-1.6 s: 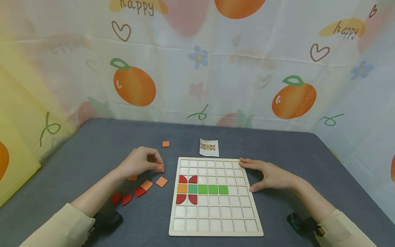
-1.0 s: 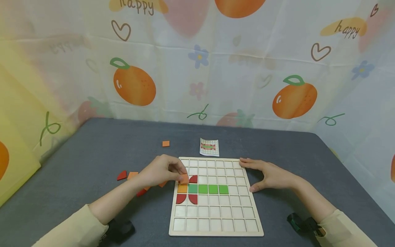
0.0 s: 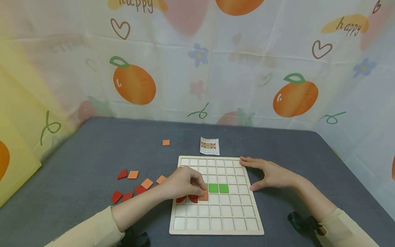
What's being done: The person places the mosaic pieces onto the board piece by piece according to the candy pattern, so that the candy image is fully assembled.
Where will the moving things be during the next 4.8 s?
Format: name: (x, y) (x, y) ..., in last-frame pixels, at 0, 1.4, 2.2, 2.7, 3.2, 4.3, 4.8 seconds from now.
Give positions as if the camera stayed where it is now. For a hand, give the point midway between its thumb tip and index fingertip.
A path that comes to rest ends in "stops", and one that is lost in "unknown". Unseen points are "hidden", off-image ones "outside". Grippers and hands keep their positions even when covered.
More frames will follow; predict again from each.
peach square tile: (133, 174) (133, 174) (133, 174) (133, 175) (133, 174) (148, 166) (168, 171)
left hand: (201, 193) (200, 189) (148, 165) (134, 175) (132, 175) (149, 164) (166, 169)

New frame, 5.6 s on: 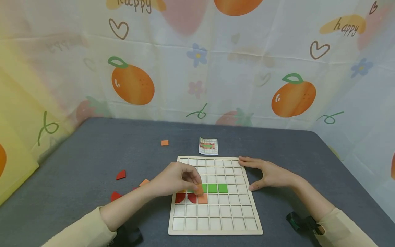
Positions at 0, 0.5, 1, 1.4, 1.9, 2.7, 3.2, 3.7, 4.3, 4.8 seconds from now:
peach square tile: (198, 189) (211, 196) stops
left hand: (196, 187) (208, 194) (210, 197) (209, 198) (209, 197) (177, 168) (163, 178) (161, 181) (159, 179) (159, 178)

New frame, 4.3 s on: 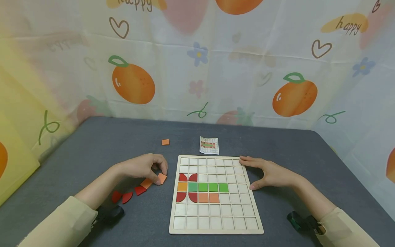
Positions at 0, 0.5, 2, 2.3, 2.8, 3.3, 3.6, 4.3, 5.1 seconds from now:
peach square tile: (162, 178) (162, 177) (186, 174) (194, 173) (202, 177) stops
left hand: (160, 179) (160, 177) (186, 171) (193, 171) (201, 175) (202, 176) (201, 177) (193, 169) (150, 179)

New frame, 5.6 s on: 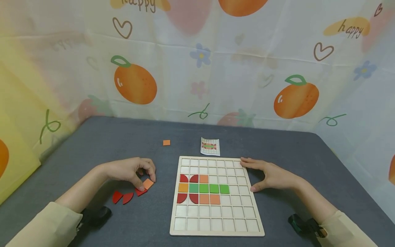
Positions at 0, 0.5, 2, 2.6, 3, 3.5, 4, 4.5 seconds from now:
peach square tile: (148, 184) (147, 182) (178, 180) (200, 178) (212, 177) stops
left hand: (147, 185) (147, 184) (177, 177) (197, 174) (209, 174) (211, 176) stops

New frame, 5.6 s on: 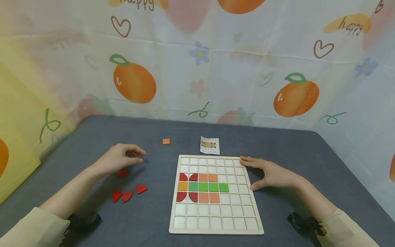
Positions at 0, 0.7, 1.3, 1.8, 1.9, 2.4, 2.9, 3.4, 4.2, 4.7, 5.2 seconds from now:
red quarter-circle tile: (122, 174) (122, 174) (123, 173) (123, 170) (123, 169) (129, 167) (152, 166) (172, 168) (200, 172) (221, 172) (225, 176)
left hand: (143, 158) (126, 167) (125, 171) (123, 171) (123, 170) (130, 168) (150, 166) (170, 170) (198, 171) (217, 170) (223, 174)

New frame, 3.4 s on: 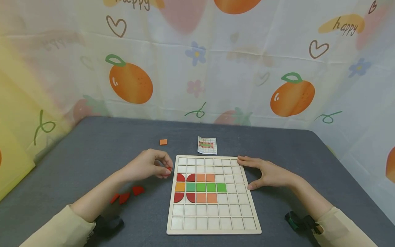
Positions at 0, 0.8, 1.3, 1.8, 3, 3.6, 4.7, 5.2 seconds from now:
red quarter-circle tile: (169, 169) (198, 173) (219, 172) (223, 176) (220, 179) stops
left hand: (167, 170) (195, 171) (215, 170) (220, 174) (216, 172) (170, 167) (136, 190) (134, 189)

